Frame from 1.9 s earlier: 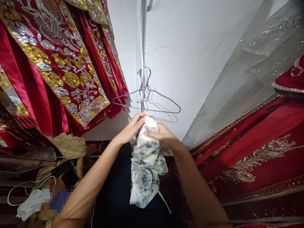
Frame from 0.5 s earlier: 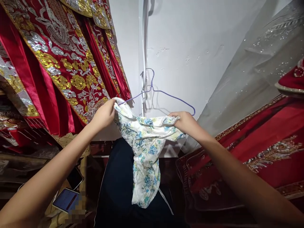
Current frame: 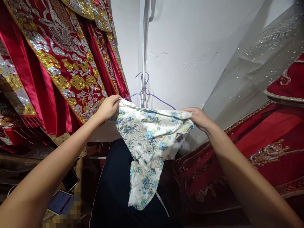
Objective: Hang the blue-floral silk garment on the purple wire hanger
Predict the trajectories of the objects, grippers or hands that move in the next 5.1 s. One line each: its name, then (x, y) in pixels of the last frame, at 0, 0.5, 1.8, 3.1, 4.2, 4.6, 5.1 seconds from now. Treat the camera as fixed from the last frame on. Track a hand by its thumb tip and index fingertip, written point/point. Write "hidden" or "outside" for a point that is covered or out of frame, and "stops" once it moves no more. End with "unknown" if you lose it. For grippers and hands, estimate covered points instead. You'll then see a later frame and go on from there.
blue-floral silk garment: (147, 146) (147, 140) (138, 175) (143, 144) (141, 148) stops
purple wire hanger: (146, 101) (145, 98) (132, 122) (140, 95) (142, 101) (139, 100) (139, 100)
left hand: (119, 101)/(122, 102) (117, 104)/(116, 107) (129, 133)/(137, 124) (126, 115)/(123, 107) (126, 115)/(126, 120) (130, 116)/(129, 123) (135, 123)/(132, 131)

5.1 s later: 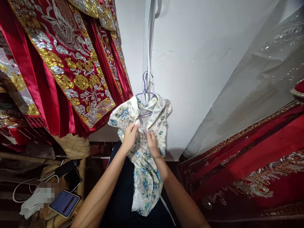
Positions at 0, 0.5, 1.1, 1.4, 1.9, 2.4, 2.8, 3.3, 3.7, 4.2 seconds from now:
blue-floral silk garment: (144, 152) (145, 142) (141, 138) (145, 139) (147, 143) (142, 147) (151, 156) (148, 166) (148, 160) (143, 156)
purple wire hanger: (145, 101) (145, 101) (145, 101) (145, 101) (145, 101) (139, 101) stops
left hand: (139, 125)/(137, 132) (144, 155)/(142, 148) (142, 155)/(143, 154) (143, 155)/(144, 157) (141, 118)/(141, 109) (97, 107)/(104, 107) (121, 138)/(124, 139) (148, 141)/(152, 130) (136, 140)/(133, 143) (118, 128)/(118, 127)
right hand: (148, 131)/(147, 137) (147, 153)/(147, 162) (142, 153)/(145, 162) (146, 123)/(145, 127) (147, 106)/(145, 112) (144, 133)/(144, 139) (151, 149)/(152, 160) (149, 147)/(143, 139) (164, 120)/(160, 114) (164, 119)/(162, 121)

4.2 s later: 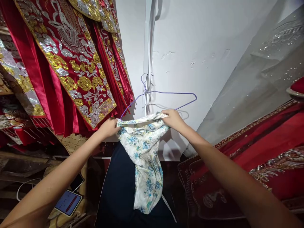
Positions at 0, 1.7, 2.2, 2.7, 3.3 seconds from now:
blue-floral silk garment: (145, 155) (148, 144) (149, 145) (149, 148) (160, 142)
purple wire hanger: (152, 101) (149, 97) (147, 96) (147, 99) (149, 93)
left hand: (120, 128)/(120, 127) (116, 108)/(116, 111) (120, 123)/(116, 130) (130, 127)/(123, 133) (127, 111)/(125, 106)
right hand: (165, 119)/(163, 120) (189, 100)/(185, 102) unknown

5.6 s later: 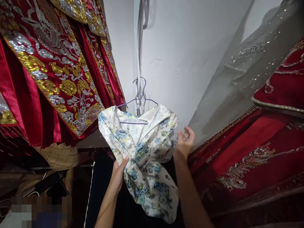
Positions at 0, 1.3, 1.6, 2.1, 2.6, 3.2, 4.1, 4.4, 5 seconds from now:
blue-floral silk garment: (143, 155) (137, 136) (136, 137) (137, 135) (134, 128) (144, 146) (144, 150) (134, 151) (130, 140)
purple wire hanger: (141, 109) (141, 109) (141, 109) (141, 109) (133, 103) (133, 105) (133, 105) (133, 105) (140, 106)
left hand: (127, 156)/(126, 152) (134, 159)/(135, 163) (134, 159)/(136, 161) (140, 114)/(142, 110) (99, 110)/(99, 112) (131, 137)/(131, 141) (139, 156)/(136, 159) (120, 141)/(110, 149) (111, 123)/(112, 123)

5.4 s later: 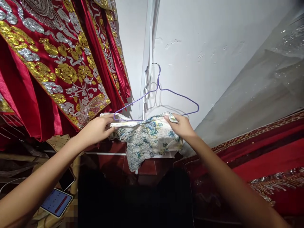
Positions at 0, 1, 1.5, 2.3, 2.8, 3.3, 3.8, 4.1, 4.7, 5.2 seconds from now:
blue-floral silk garment: (145, 138) (149, 141) (155, 138) (154, 152) (97, 169) (137, 130) (134, 135) (131, 135) (130, 136) (147, 128)
purple wire hanger: (157, 101) (151, 101) (147, 98) (144, 102) (123, 128) (143, 89) (144, 99) stops
left hand: (115, 128)/(116, 125) (114, 103)/(120, 99) (127, 97)/(129, 96) (143, 111)/(140, 95) (126, 99)/(128, 111) (100, 122)/(114, 122) (124, 140)/(121, 137) (130, 146)/(127, 141) (124, 144)/(118, 141) (144, 151)/(143, 149)
right hand: (166, 118)/(166, 121) (186, 120)/(188, 116) unknown

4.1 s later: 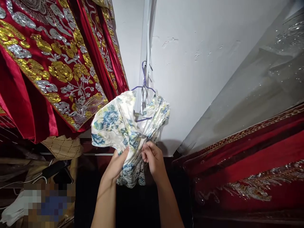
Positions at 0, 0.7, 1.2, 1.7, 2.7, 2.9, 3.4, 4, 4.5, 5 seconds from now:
blue-floral silk garment: (130, 134) (129, 135) (145, 127) (143, 127) (142, 126) (148, 132) (151, 170) (136, 145) (133, 139) (133, 141)
purple wire hanger: (143, 98) (143, 98) (143, 98) (143, 98) (140, 97) (149, 96) stops
left hand: (128, 146)/(126, 141) (122, 144)/(117, 141) (143, 150)/(141, 149) (139, 149)/(138, 153) (105, 125)/(107, 125) (130, 141)/(129, 140) (155, 148)/(159, 151) (122, 137)/(110, 145) (107, 116)/(106, 120) (113, 119)/(109, 124)
right hand: (145, 144)/(144, 154) (146, 140)/(148, 151) (140, 147)/(138, 155) (143, 100)/(140, 107) (140, 140)/(139, 149) (146, 145)/(147, 154) (153, 146)/(146, 151) (146, 112)/(142, 107) (153, 117)/(157, 123) (150, 119)/(149, 122)

